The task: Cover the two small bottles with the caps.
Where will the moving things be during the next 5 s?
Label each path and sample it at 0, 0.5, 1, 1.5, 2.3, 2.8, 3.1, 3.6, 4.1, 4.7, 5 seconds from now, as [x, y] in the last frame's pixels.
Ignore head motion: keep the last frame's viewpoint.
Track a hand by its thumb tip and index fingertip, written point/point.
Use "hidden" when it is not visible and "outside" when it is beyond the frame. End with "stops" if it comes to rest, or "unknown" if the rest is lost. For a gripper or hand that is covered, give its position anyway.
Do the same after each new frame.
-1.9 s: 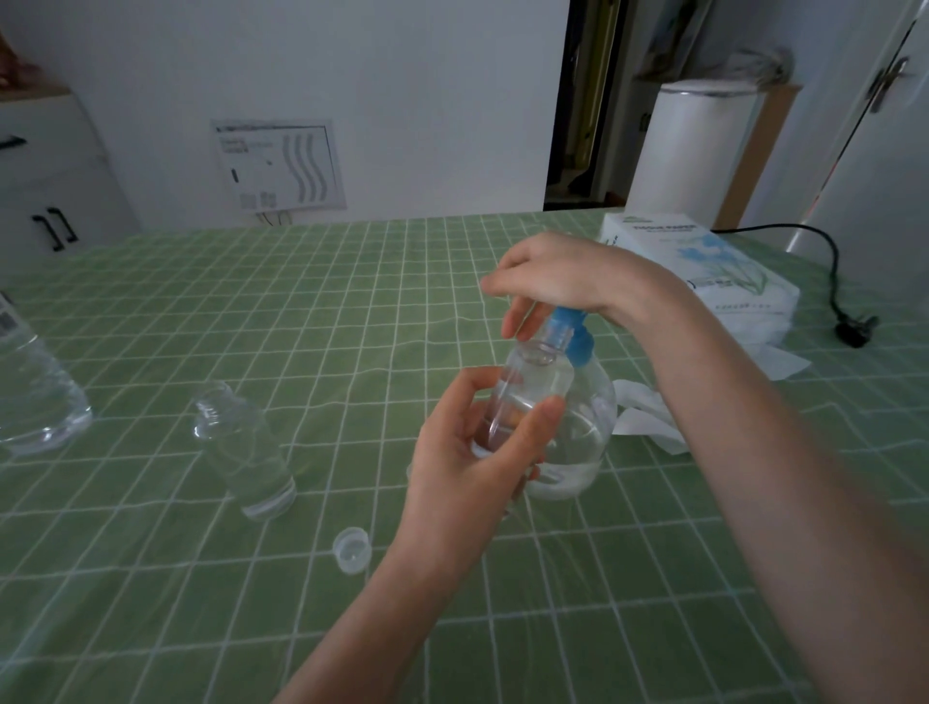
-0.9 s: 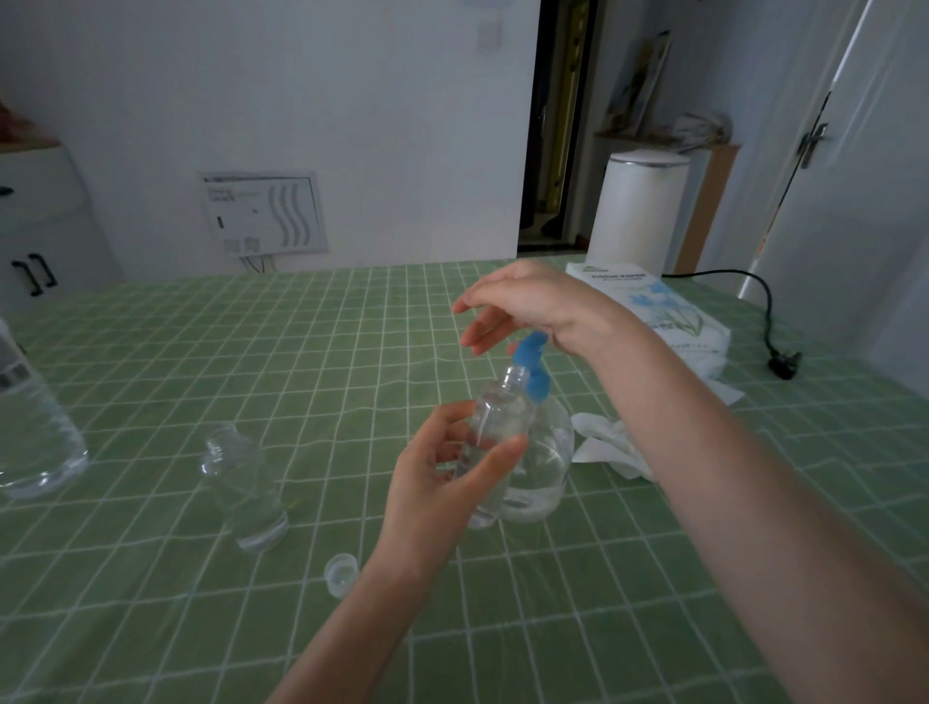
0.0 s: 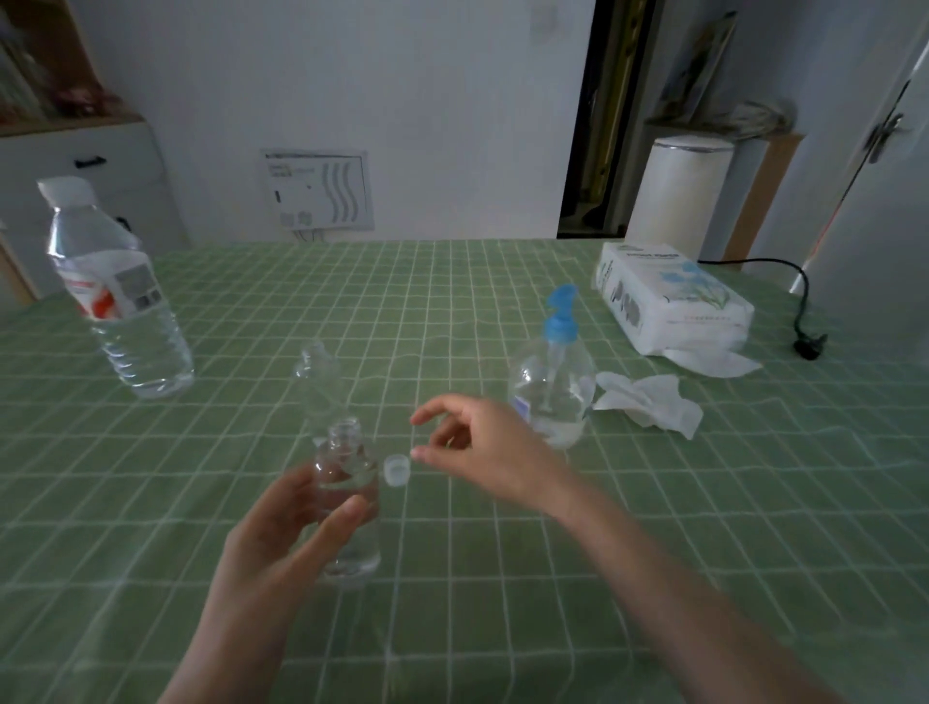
small clear plastic bottle: [347, 502] [312, 520] [356, 520] [375, 517] [373, 519] [384, 516] [385, 511] [390, 519] [386, 516] [390, 523] [390, 528]
small translucent white cap: [396, 469] [393, 458] [420, 447] [410, 435] [409, 433] [418, 430] [417, 428] [426, 436] [418, 439] [419, 443] [415, 448]
left hand: [371, 531]/[362, 466] [341, 536]/[341, 481] [386, 536]/[386, 487] [403, 534]/[401, 490] [399, 532]/[414, 483] [410, 527]/[419, 477] [408, 521]/[414, 472] [418, 530]/[423, 486] [416, 531]/[418, 479] [413, 539]/[418, 479] [413, 544]/[425, 491]
right hand: [406, 451]/[404, 419] [374, 472]/[386, 452] [406, 467]/[406, 426] [416, 453]/[398, 414] [395, 454]/[397, 422] [392, 449]/[398, 430] [401, 448]/[386, 410] [395, 469]/[416, 435] [394, 467]/[393, 443] [405, 463]/[393, 435] [398, 474]/[384, 443]

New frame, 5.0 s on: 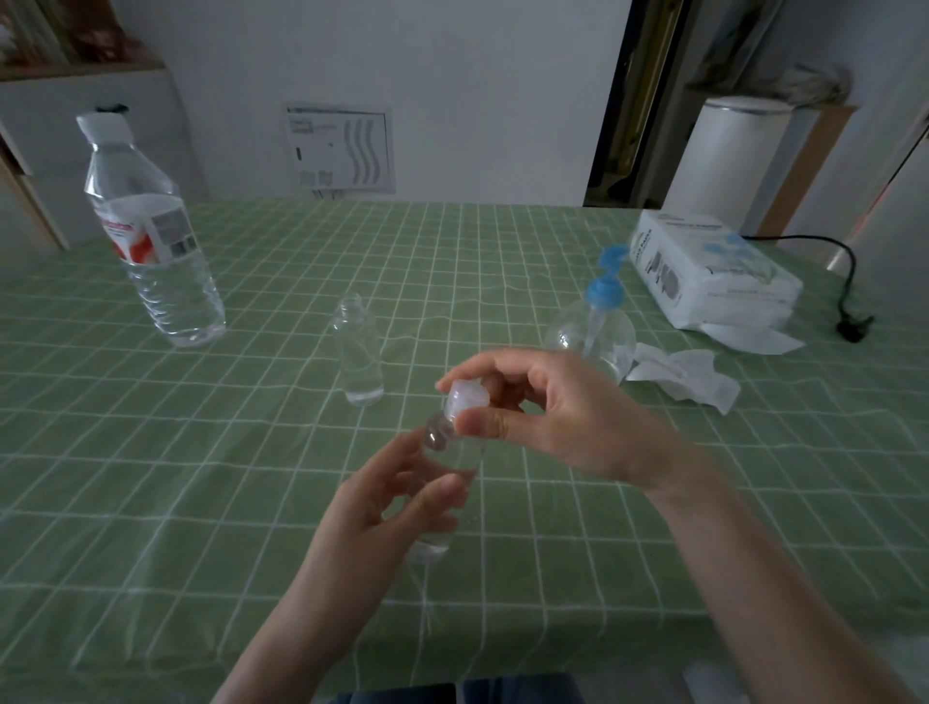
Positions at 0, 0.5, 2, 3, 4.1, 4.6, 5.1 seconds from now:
small clear plastic bottle: [446, 476] [438, 432] [403, 390] stops
small clear plastic bottle: [359, 350] [359, 350] [357, 351] [398, 484] [423, 482] [425, 477] [424, 473]
small translucent white cap: [466, 401] [460, 370] [410, 337] stops
small translucent white cap: hidden hidden [486, 406] [445, 410] [439, 394] stops
left hand: [462, 495]/[469, 446] [466, 443]/[448, 398] [388, 372]/[344, 334] [429, 516]/[423, 473] [451, 515]/[447, 471] [453, 512]/[450, 468] [455, 506]/[446, 465]
right hand: [453, 424]/[433, 395] [454, 394]/[436, 358] [469, 414]/[476, 395] [425, 430]/[433, 395] [405, 425]/[430, 389] [403, 419]/[419, 382] [411, 415]/[404, 390]

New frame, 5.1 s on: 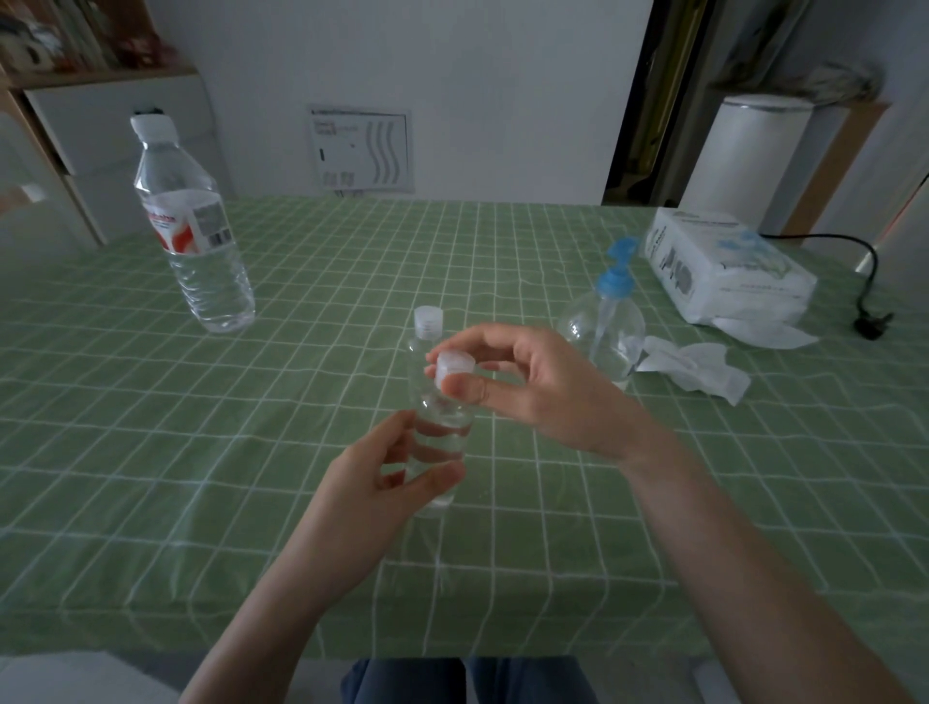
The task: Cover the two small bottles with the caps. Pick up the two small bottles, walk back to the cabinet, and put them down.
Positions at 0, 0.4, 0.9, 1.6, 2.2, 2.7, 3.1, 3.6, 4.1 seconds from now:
small clear plastic bottle: [420, 361] [420, 361] [420, 361] [420, 361] [420, 361] [401, 321] [456, 195] [588, 326] [532, 324]
small clear plastic bottle: [440, 438] [442, 442] [441, 446] [430, 430] [366, 415] [354, 363] [345, 301] [321, 377] [270, 437]
small translucent white cap: [428, 321] [428, 321] [428, 321] [428, 321] [428, 321] [429, 302] [479, 192] [597, 286] [527, 287]
small translucent white cap: [454, 367] [457, 373] [452, 370] [436, 358] [357, 339] [341, 301] [335, 250] [311, 315] [239, 362]
left hand: [467, 473]/[460, 439] [466, 478]/[463, 440] [469, 479]/[462, 441] [460, 462]/[446, 430] [390, 429]/[395, 396] [365, 373]/[377, 354] [351, 278]/[376, 298] [325, 351]/[357, 355] [265, 401]/[302, 405]
right hand: [429, 388]/[422, 367] [429, 392]/[438, 374] [418, 388]/[422, 359] [414, 376]/[409, 358] [433, 358]/[455, 331] [407, 362]/[409, 348] [470, 259]/[461, 264] [579, 363]/[556, 380] [526, 360]/[504, 387]

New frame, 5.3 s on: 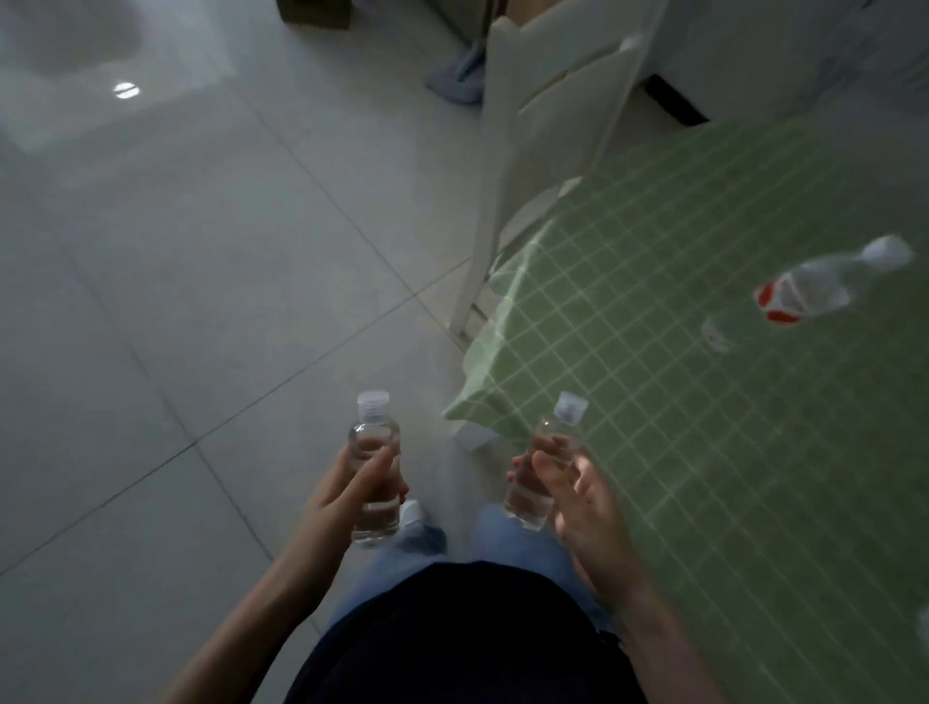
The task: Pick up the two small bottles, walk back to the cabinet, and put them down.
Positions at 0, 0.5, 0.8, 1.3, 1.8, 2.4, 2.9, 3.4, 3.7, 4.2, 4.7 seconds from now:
small clear plastic bottle: [543, 469] [336, 317] [254, 183] [196, 11] outside outside outside outside outside outside outside
small clear plastic bottle: [374, 475] [216, 389] [147, 272] [96, 55] outside outside outside outside outside outside outside
small translucent white cap: [570, 408] [370, 273] [281, 157] [232, 14] outside outside outside outside outside outside outside
small translucent white cap: [373, 404] [195, 327] [117, 219] [79, 12] outside outside outside outside outside outside outside
left hand: [393, 451]/[406, 455] [220, 367]/[247, 367] [144, 250]/[170, 255] [101, 31]/[127, 55] outside outside outside outside outside outside outside
right hand: [533, 470]/[526, 448] [362, 340]/[362, 332] [278, 223]/[280, 224] [228, 69]/[237, 85] outside outside outside outside outside outside outside

